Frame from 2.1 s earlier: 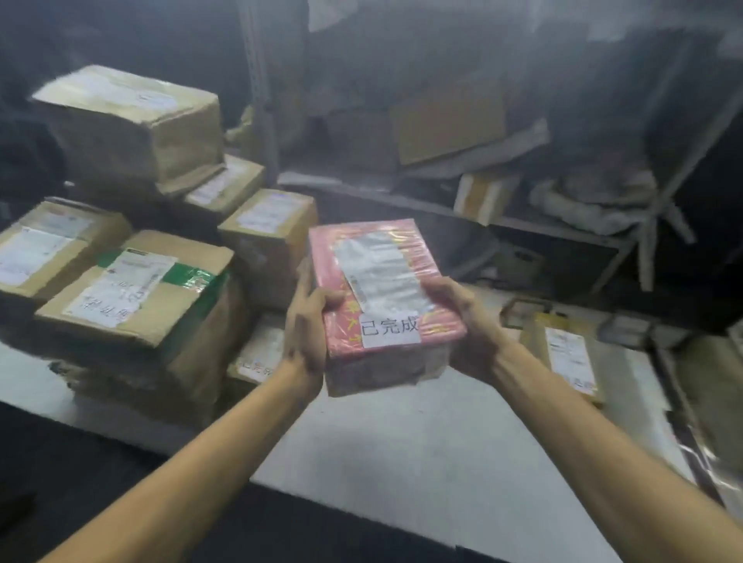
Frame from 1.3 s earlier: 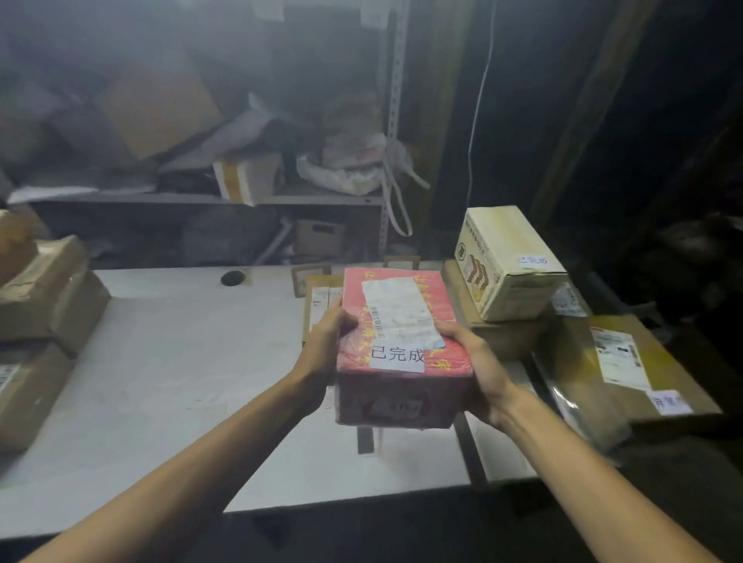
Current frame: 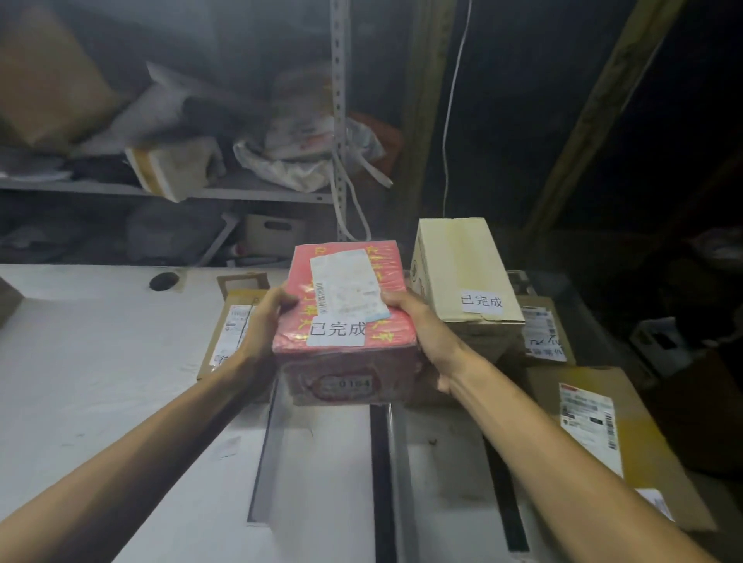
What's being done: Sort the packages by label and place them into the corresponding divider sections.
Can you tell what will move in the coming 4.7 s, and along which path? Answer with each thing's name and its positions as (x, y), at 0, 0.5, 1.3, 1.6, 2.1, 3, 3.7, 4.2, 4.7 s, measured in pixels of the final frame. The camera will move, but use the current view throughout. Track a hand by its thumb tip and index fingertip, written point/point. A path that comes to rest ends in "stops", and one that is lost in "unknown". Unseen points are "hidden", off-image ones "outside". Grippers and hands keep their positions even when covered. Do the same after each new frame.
red box with white labels: (346, 319) (367, 402) (500, 469) (485, 462) (477, 458) stops
left hand: (299, 298)/(323, 307) (327, 404)/(353, 393) (497, 484)/(489, 436) (487, 474)/(466, 420) (530, 486)/(463, 413) (292, 462)/(282, 394) outside outside outside
right hand: (374, 293)/(370, 293) (433, 382)/(412, 371) (555, 476)/(535, 474) (511, 548)/(511, 414) (506, 531)/(491, 428) (285, 475)/(277, 419) outside outside outside

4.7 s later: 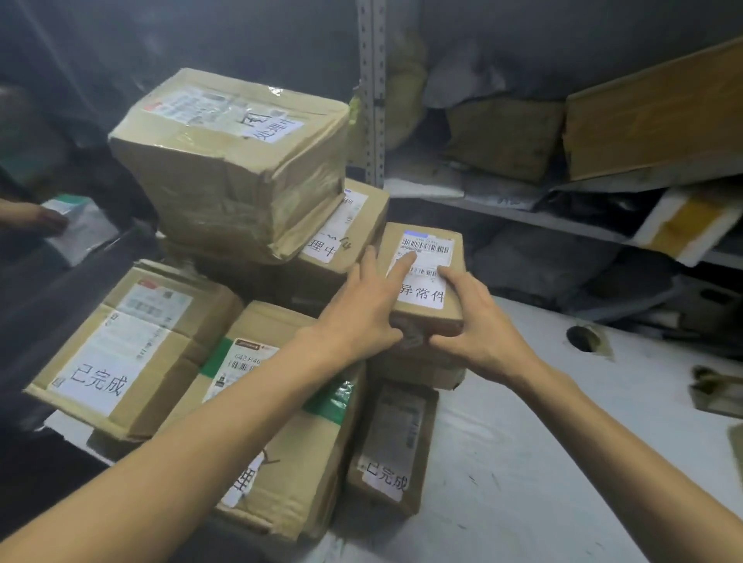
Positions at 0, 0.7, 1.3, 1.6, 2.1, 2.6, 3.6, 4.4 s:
small brown box with blue-marked barcode label (异常件): (420, 279) (733, 380) outside outside hidden hidden outside outside
left hand: (398, 327)/(411, 247) (649, 456)/(740, 384) outside unknown
right hand: (429, 336)/(438, 264) (687, 482)/outside unknown

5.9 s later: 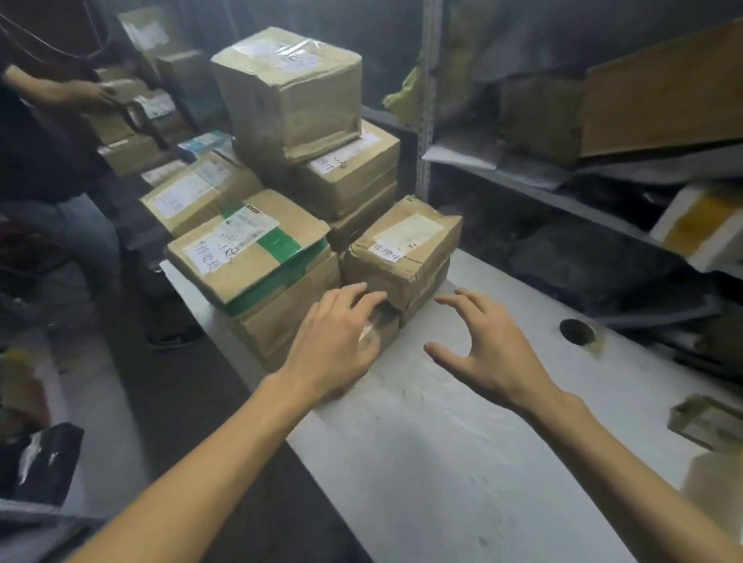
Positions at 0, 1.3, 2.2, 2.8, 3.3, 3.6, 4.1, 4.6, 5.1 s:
crumpled brown box (处理中): (403, 250) (398, 231) (400, 237) (403, 235) (423, 252) (469, 287) (683, 448) outside hidden
left hand: (377, 333)/(383, 291) (396, 291)/(404, 230) (414, 226)/(418, 207) (400, 236)/(404, 198) (405, 241)/(414, 224) (461, 265)/(470, 244) (610, 374)/(648, 362) outside outside
right hand: (422, 344)/(434, 294) (396, 294)/(417, 237) (416, 234)/(439, 214) (416, 249)/(443, 237) (453, 267)/(465, 251) (505, 310)/(519, 291) (730, 483)/outside outside unknown

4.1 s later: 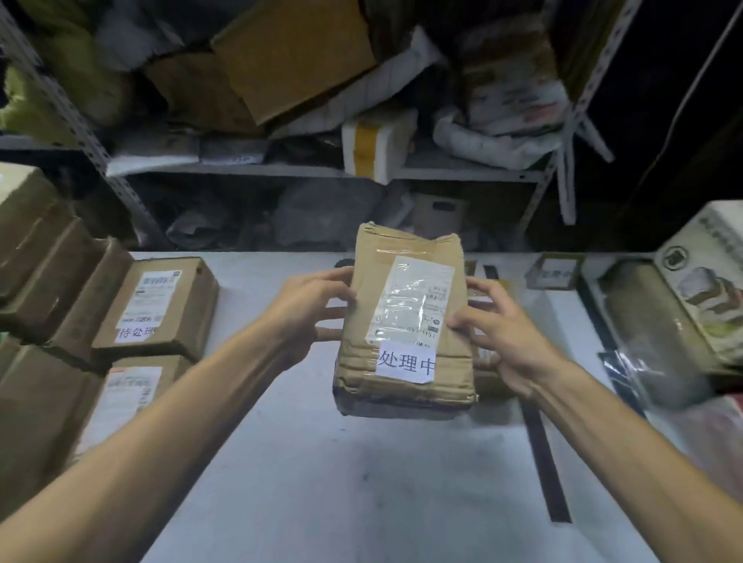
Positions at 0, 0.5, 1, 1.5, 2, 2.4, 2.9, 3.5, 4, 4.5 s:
crumpled brown box (处理中): (406, 322) (570, 391) outside (731, 409) (640, 338) (615, 340) (608, 346) stops
left hand: (354, 297)/(370, 272) (525, 360)/(532, 313) (704, 453)/(694, 399) (702, 383)/(687, 347) (598, 286)/(615, 303) (609, 282)/(576, 296) (609, 264)/(622, 280) outside outside outside
right hand: (444, 320)/(451, 280) (633, 396)/(648, 344) outside outside (667, 312)/(659, 302) (638, 304)/(618, 313) (681, 278)/(655, 288) (451, 488)/(433, 506) (73, 545)/outside outside

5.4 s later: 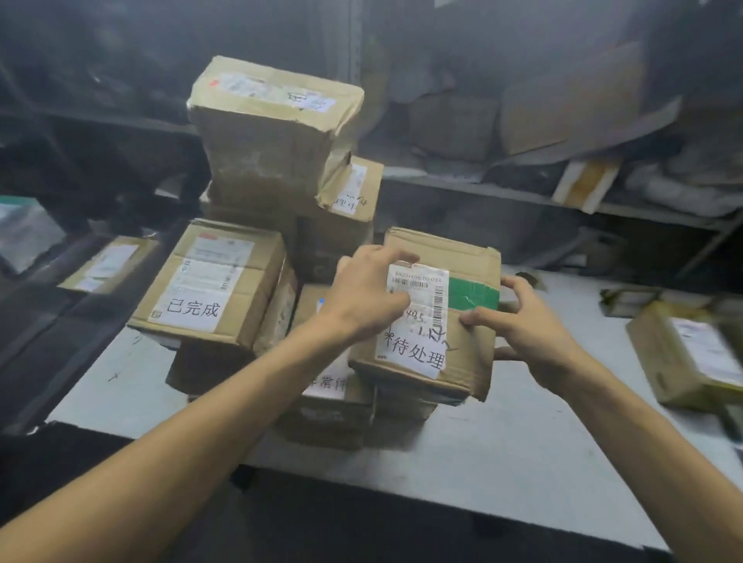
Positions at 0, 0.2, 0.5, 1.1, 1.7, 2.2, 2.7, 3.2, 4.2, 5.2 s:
brown box with green tape (待处理): (427, 316) (511, 344) (670, 403) outside (705, 458) (716, 459) stops
small brown box with red-marked label (已完成): (406, 409) (406, 409) (406, 409) (406, 409) (406, 409) (406, 409) (406, 409) (406, 409) (414, 360) (469, 379)
left hand: (398, 295)/(416, 257) (486, 317)/(519, 281) (649, 374)/(706, 342) outside (706, 423)/(729, 407) (733, 428)/(726, 407) outside (575, 453)/(575, 435) (428, 339)/(407, 325) (462, 335)/(478, 347)
right hand: (460, 316)/(481, 278) (556, 348)/(579, 310) outside outside outside outside outside (628, 399)/(603, 404) (423, 348)/(431, 337) (484, 379)/(490, 356)

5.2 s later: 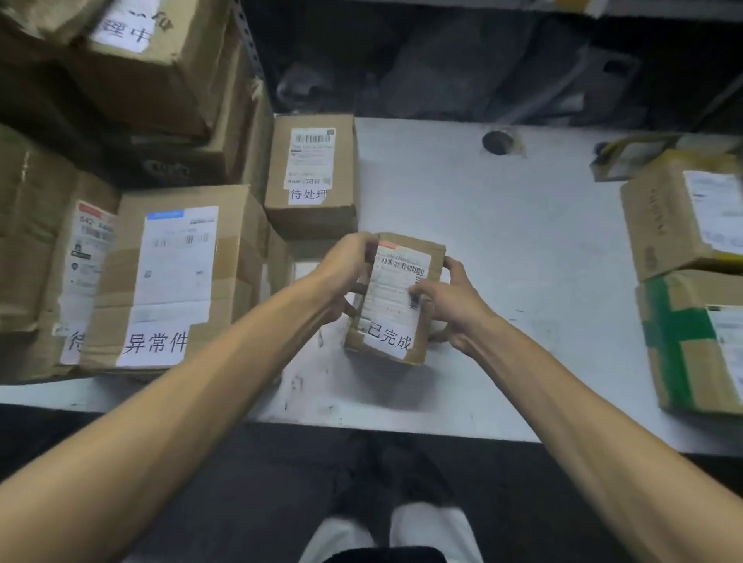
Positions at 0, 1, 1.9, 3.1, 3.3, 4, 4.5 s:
small brown box with red-marked label (已完成): (396, 298) outside outside outside outside hidden hidden
left hand: (379, 244)/(401, 259) outside outside outside outside outside (252, 380)/(254, 337)
right hand: (418, 295)/(430, 261) outside outside outside outside outside (355, 299)/(339, 283)

